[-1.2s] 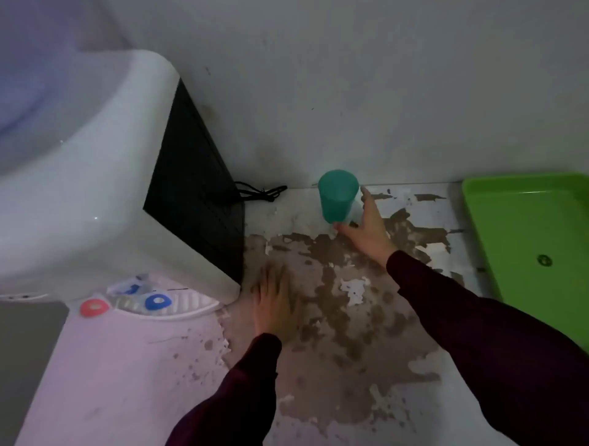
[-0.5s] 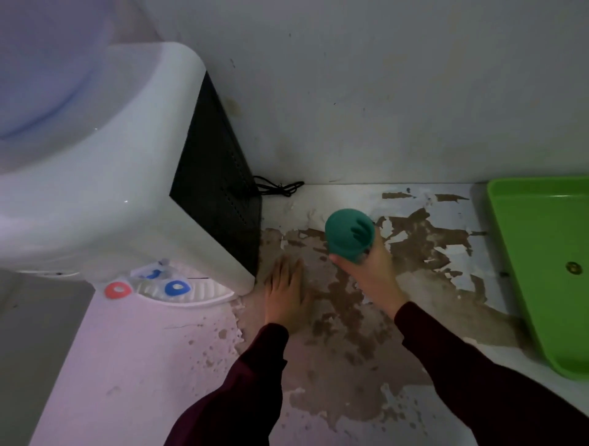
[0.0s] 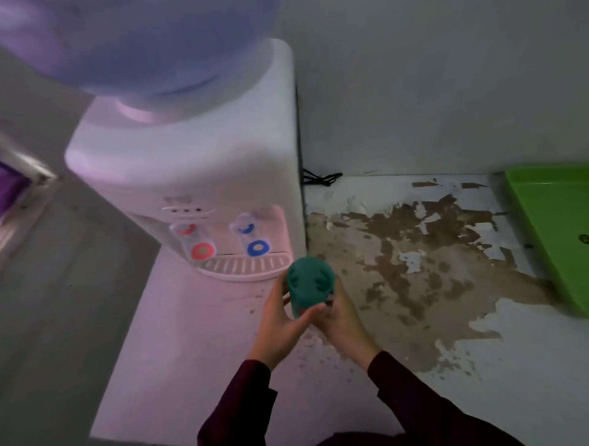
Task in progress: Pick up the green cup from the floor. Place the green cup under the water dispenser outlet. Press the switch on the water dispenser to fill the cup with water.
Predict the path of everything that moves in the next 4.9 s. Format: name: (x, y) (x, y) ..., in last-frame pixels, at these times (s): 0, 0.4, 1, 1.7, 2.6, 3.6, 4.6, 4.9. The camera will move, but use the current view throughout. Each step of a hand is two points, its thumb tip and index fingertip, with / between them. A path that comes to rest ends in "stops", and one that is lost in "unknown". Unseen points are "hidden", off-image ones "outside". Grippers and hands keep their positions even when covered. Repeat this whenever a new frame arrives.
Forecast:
green plastic cup: (309, 285) (261, 283) (256, 256) (252, 262) stops
blue and white tap lever: (253, 239) (253, 239) (253, 239) (255, 240) (244, 242) stops
left hand: (325, 304)/(301, 269) (273, 285)/(252, 262) (267, 271)/(246, 241) (214, 289)/(204, 268) (170, 178)/(153, 141) stops
right hand: (294, 303)/(308, 268) (256, 296)/(268, 262) (252, 271)/(264, 238) (257, 244)/(262, 236) (257, 230)/(260, 250) (253, 239)/(257, 260) stops

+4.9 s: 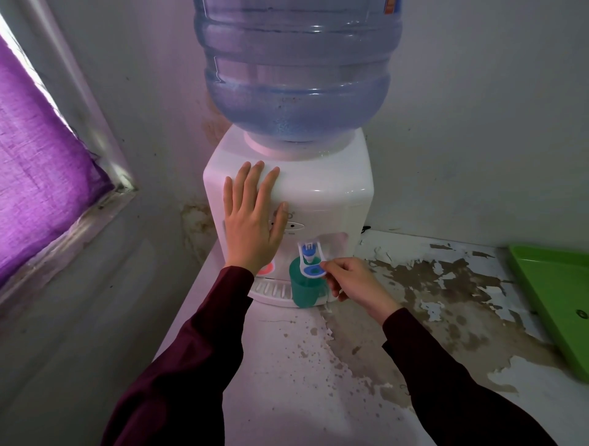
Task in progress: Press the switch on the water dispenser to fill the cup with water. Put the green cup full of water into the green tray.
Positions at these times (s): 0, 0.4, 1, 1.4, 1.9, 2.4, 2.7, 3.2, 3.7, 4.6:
green plastic cup: (307, 282) (307, 282) (307, 282) (307, 282) (307, 282) (308, 280) (308, 285) (355, 312) (512, 300) outside
left hand: (280, 197)/(272, 169) (280, 198)/(273, 169) (280, 198)/(272, 168) (280, 198)/(272, 168) (279, 199)/(273, 169) (280, 199)/(273, 169) (281, 212)/(270, 175) (329, 312)/(336, 303) (495, 322)/(479, 295) outside/(583, 301)
right hand: (321, 261)/(319, 279) (322, 262)/(320, 280) (321, 264)/(321, 281) (322, 269)/(327, 286) (318, 270)/(327, 283) (292, 294)/(314, 262) (294, 294)/(313, 266) (339, 319)/(359, 293) (486, 310)/(518, 287) outside

